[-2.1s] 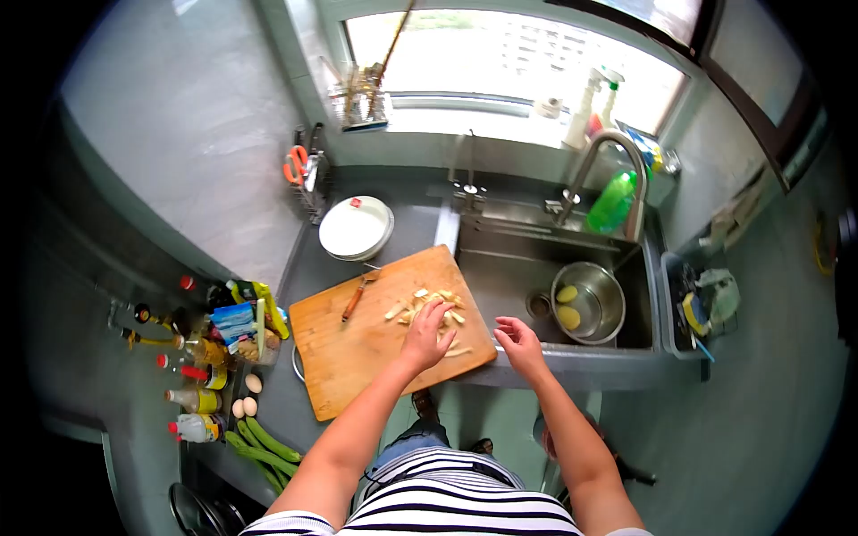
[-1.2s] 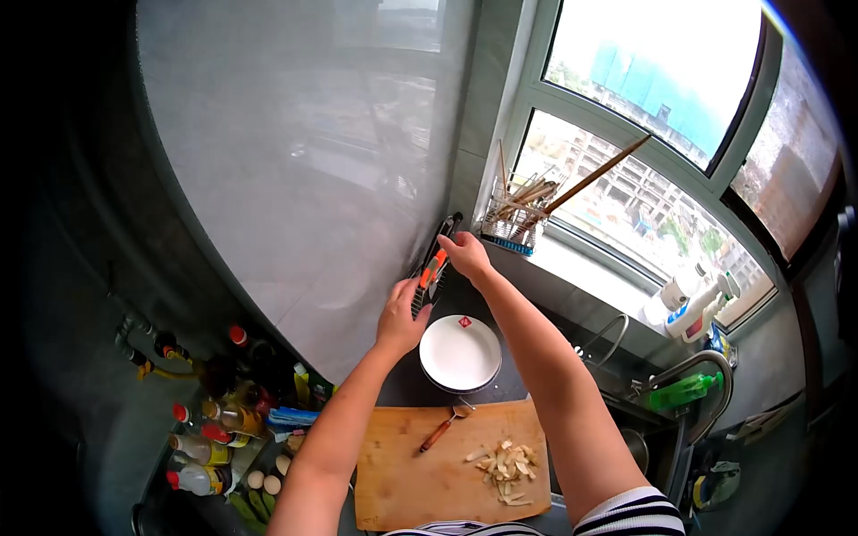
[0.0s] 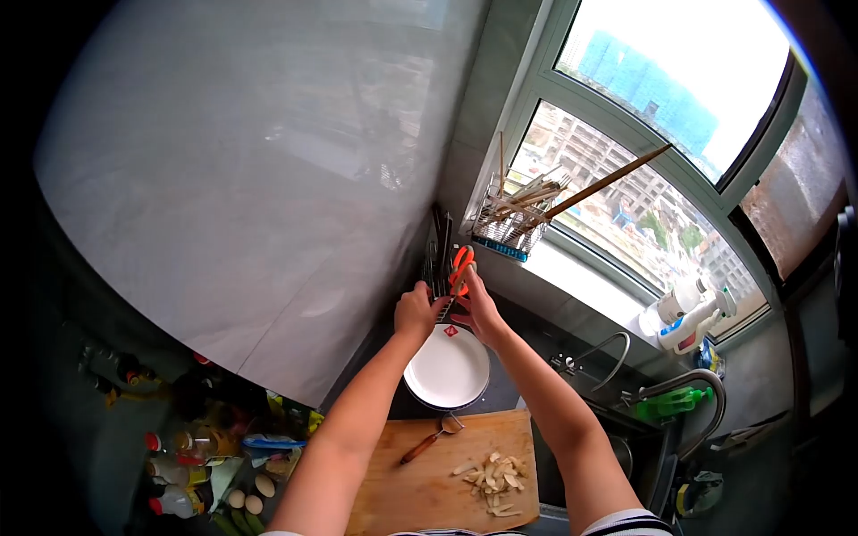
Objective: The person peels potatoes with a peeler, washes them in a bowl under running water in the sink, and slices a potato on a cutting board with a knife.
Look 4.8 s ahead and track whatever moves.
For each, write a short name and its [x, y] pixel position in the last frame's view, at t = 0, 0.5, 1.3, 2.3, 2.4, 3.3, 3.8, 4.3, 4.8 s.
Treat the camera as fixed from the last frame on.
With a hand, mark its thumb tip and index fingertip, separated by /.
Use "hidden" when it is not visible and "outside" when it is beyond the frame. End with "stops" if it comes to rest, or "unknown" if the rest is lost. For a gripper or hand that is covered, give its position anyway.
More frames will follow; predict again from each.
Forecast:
wire knife rack with orange scissors: [445, 284] [462, 276] stops
cleaver with dark handle: hidden hidden hidden [455, 239] [453, 236] [482, 422] [546, 453] [544, 478] [522, 509]
left hand: [448, 298]/[429, 297] [462, 297]/[459, 290] [437, 287]/[449, 260] [428, 286]/[426, 255] [427, 283]/[425, 255] [494, 418]/[485, 422] [552, 489]/[545, 467] [518, 479]/[505, 454] [530, 496]/[528, 479]
right hand: [471, 268]/[465, 270] [462, 282]/[487, 260] [475, 284]/[500, 249] [445, 247]/[460, 237] [445, 243]/[460, 236] [509, 463]/[491, 463] [550, 487]/[558, 468] [549, 497]/[545, 501] [517, 524]/[510, 528]

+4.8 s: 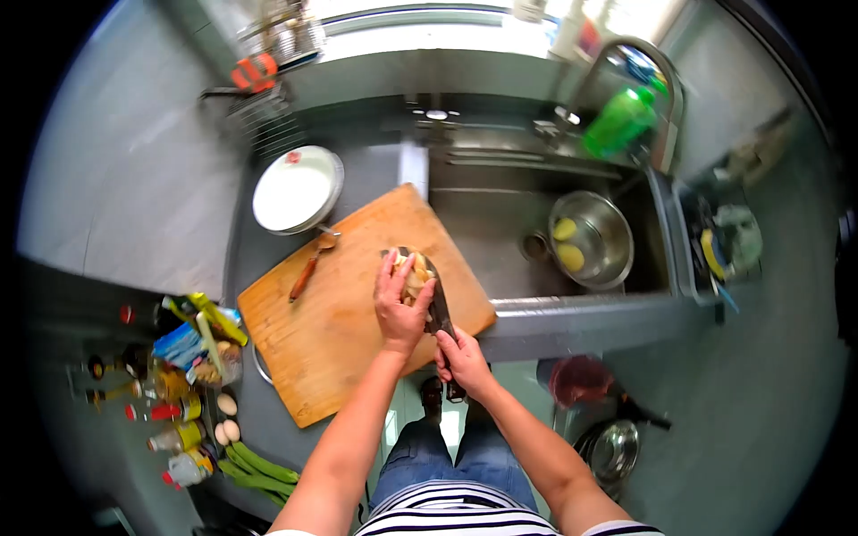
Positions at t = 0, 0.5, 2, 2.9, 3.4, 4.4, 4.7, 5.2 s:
cleaver with dark handle: [437, 308] [615, 413] [597, 403] [598, 406] [634, 414] [447, 356] [456, 358] [611, 410]
pile of potato peels: [414, 275] [606, 384] [558, 369] stops
single strip of potato peel: hidden [420, 334] [420, 334] [420, 334] [420, 334] [406, 335] [421, 342] [584, 401]
left hand: [431, 283]/[412, 259] [636, 403]/[648, 386] [588, 353]/[589, 364] [597, 357]/[591, 361] [629, 385]/[628, 393] [404, 342]/[401, 337] [418, 347]/[412, 346] [593, 397]/[587, 399]
right hand: [439, 333]/[437, 343] [618, 431]/[608, 437] [606, 417]/[601, 421] [604, 417]/[599, 420] [634, 439]/[630, 444] [473, 384]/[474, 391] [486, 387]/[487, 394] [615, 436]/[612, 441]

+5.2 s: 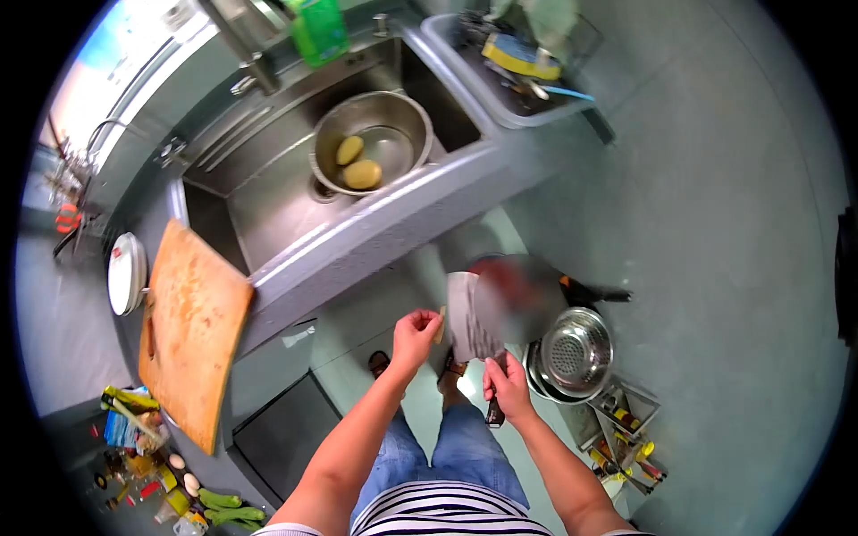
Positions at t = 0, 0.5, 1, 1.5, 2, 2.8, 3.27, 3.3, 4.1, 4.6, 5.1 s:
cleaver with dark handle: [476, 323] [568, 315] [457, 206] [327, 139] [214, 197] [177, 258] stops
large peeled potato: [362, 174] [362, 174] [362, 174] [362, 174] [362, 174] [362, 174] [362, 174] [362, 174] [363, 175] [382, 149] [351, 175]
stainless steel bowl: [371, 143] [371, 143] [371, 143] [371, 143] [371, 143] [371, 143] [365, 146] [366, 148] [349, 164] stops
left hand: [440, 318]/[438, 321] [506, 296]/[502, 291] [353, 209]/[352, 201] [309, 169]/[316, 164] [176, 213]/[180, 228] [177, 159]/[181, 162] [291, 161]/[294, 154] [297, 163]/[300, 155] [324, 154]/[333, 155] [349, 130]/[370, 131] [315, 146]/[335, 150]
right hand: [487, 360]/[487, 367] [571, 344]/[571, 353] [481, 258]/[482, 234] [323, 174]/[322, 147] [214, 223]/[198, 208] [211, 123]/[219, 93] [315, 203]/[334, 188] [314, 204]/[333, 190] [339, 155]/[360, 159] [353, 128]/[364, 114] [341, 142]/[346, 140]

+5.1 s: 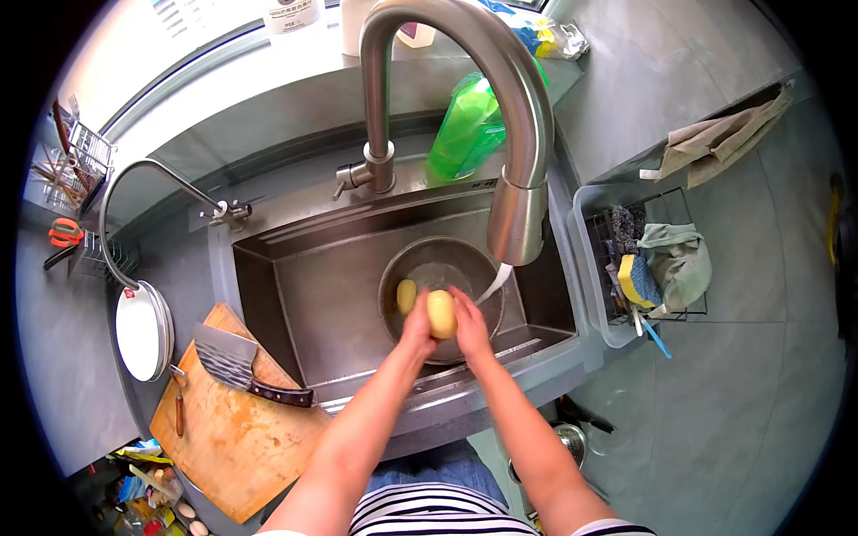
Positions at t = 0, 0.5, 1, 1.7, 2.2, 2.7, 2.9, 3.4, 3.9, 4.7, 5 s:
cleaver with dark handle: [231, 360] [231, 360] [231, 360] [231, 360] [231, 360] [231, 360] [231, 360] [231, 360] [226, 356] [256, 435] [255, 429]
large peeled potato: [441, 314] [380, 320] [437, 316] [354, 328] [324, 333] [367, 340] [326, 372] [206, 436] [199, 434] [242, 470] [233, 475]
small peeled potato: [406, 296] [404, 312] [480, 297] [370, 309] [336, 305] [436, 298] [391, 328] [203, 411] [214, 398] stops
left hand: [422, 286]/[440, 295] [356, 298]/[382, 305] [419, 288]/[439, 301] [329, 302]/[357, 303] [288, 312]/[321, 299] [342, 323]/[369, 316] [334, 371]/[322, 346] [221, 445]/[200, 423] [218, 447]/[183, 420] [253, 480]/[235, 455] [250, 488]/[233, 472]
right hand: [457, 301]/[455, 289] [402, 323]/[402, 299] [493, 289]/[472, 283] [367, 258]/[357, 253] [365, 245]/[351, 224] [428, 302]/[429, 287] [386, 339]/[384, 311] [210, 419]/[189, 403] [254, 411]/[227, 384] [282, 470]/[273, 457] [275, 461]/[264, 447]

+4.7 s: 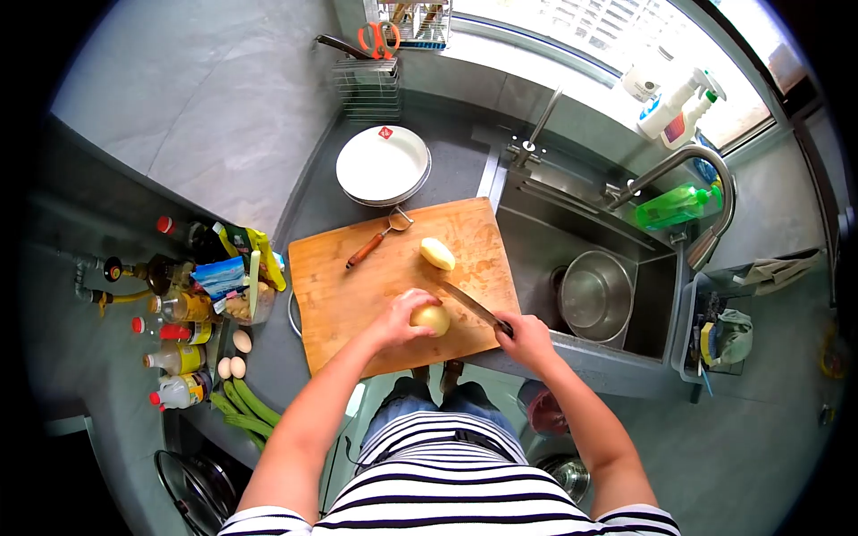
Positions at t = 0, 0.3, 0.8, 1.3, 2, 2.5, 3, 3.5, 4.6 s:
cleaver with dark handle: [465, 300] [461, 297] [442, 317] [439, 312] [450, 321] [434, 308] [434, 311] [438, 319] [445, 329]
left hand: [433, 334]/[437, 304] [431, 338]/[438, 313] [427, 332]/[433, 317] [425, 329]/[432, 317] [425, 328]/[432, 315] [424, 330]/[433, 317] [422, 332]/[429, 315] [421, 334]/[429, 315] [420, 335]/[423, 318]
right hand: [498, 329]/[494, 317] [489, 322]/[482, 308] [485, 341]/[475, 321] [481, 338]/[476, 328] [490, 344]/[481, 329] [469, 332]/[465, 324] [468, 335]/[463, 322] [475, 346]/[472, 337] [484, 358]/[479, 343]

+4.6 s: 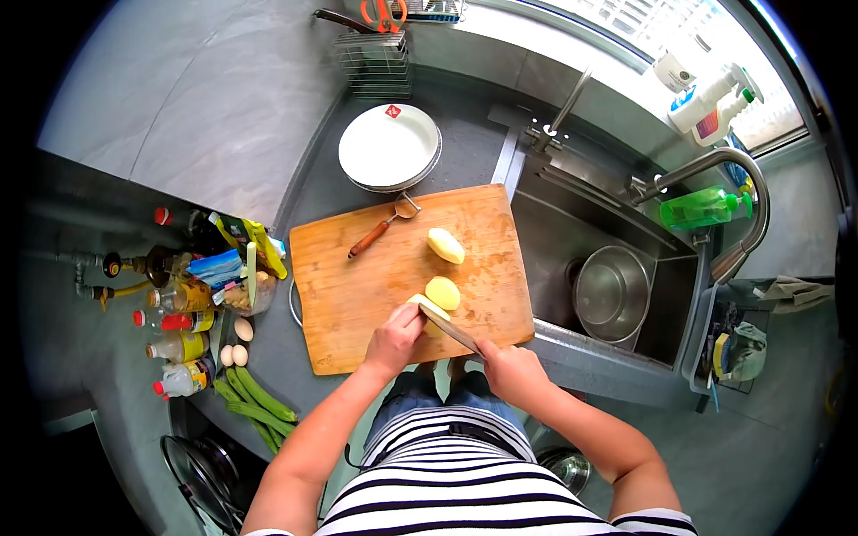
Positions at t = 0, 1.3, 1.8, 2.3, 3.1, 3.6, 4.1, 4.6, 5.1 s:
cleaver with dark handle: [450, 328] [434, 317] [420, 303] [444, 331] [418, 305] [445, 338] [413, 308] [406, 308] [434, 341]
large peeled potato: [426, 312] [424, 314] [427, 324] [420, 321] [423, 326] [419, 321] [420, 325] [415, 332] [413, 326]
left hand: [422, 335]/[426, 317] [419, 335]/[426, 315] [418, 335]/[421, 326] [414, 337]/[420, 321] [415, 339]/[418, 327] [416, 340]/[419, 323] [412, 340]/[417, 326] stops
right hand: [488, 364]/[485, 348] [471, 354]/[468, 342] [453, 334]/[451, 324] [480, 365]/[474, 351] [450, 336]/[449, 326] [481, 370]/[479, 359] [446, 337]/[446, 329] [437, 337]/[438, 329] [471, 377]/[470, 364]

